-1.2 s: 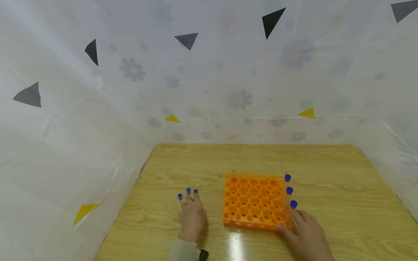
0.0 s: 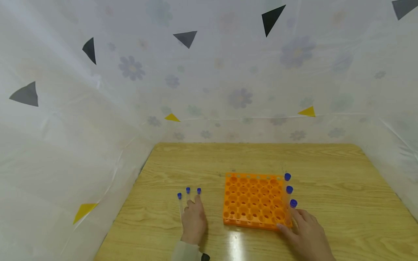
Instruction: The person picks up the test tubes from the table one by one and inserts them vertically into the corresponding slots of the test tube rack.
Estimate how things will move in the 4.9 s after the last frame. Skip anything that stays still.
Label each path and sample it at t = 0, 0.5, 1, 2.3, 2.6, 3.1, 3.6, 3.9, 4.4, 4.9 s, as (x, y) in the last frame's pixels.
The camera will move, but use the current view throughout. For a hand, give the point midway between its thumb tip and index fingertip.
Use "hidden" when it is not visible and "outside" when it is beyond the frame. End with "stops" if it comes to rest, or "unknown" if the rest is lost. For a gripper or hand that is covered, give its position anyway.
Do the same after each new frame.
clear test tube with blue cap: (199, 202) (204, 195) (210, 184) (250, 185) (260, 192) (267, 197) (273, 203) (274, 206) (275, 210) (276, 211)
left hand: (200, 205) (204, 202) (212, 190) (256, 193) (266, 199) (274, 204) (278, 209) (278, 210) (278, 213) (279, 215)

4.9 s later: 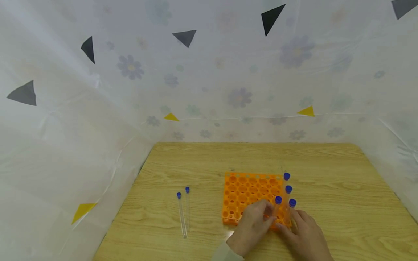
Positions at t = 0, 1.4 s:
left hand: (278, 215) (261, 203)

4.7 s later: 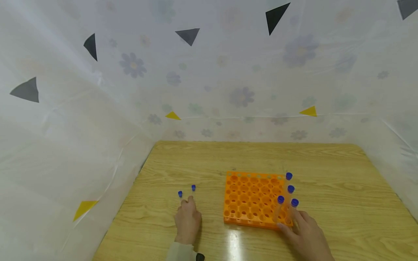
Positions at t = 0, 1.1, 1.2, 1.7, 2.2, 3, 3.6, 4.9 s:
clear test tube with blue cap: (193, 199) (199, 189) (200, 187) (214, 182) (228, 181) (253, 183) (266, 187) (271, 197)
left hand: (194, 207) (201, 195) (202, 193) (217, 189) (232, 188) (258, 191) (271, 192) (276, 199)

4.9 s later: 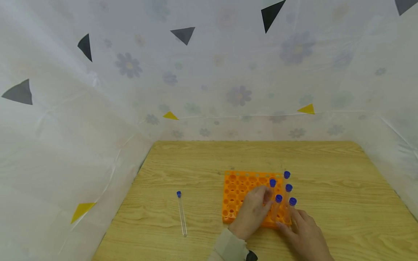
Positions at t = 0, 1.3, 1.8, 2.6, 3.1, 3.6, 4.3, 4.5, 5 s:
clear test tube with blue cap: (182, 214) (182, 214) (182, 214) (182, 214) (182, 214) (182, 214) (177, 203) (180, 204) (184, 205)
left hand: (275, 198) (273, 200) (250, 189) (209, 190) (194, 195) (188, 204) (186, 207) (189, 210) (192, 209)

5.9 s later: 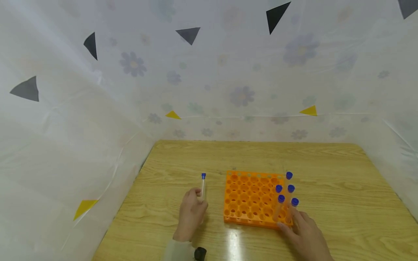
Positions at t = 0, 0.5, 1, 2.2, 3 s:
clear test tube with blue cap: (203, 191) (217, 184) (233, 178) (266, 174) (273, 175)
left hand: (204, 198) (217, 192) (231, 185) (264, 179) (275, 178)

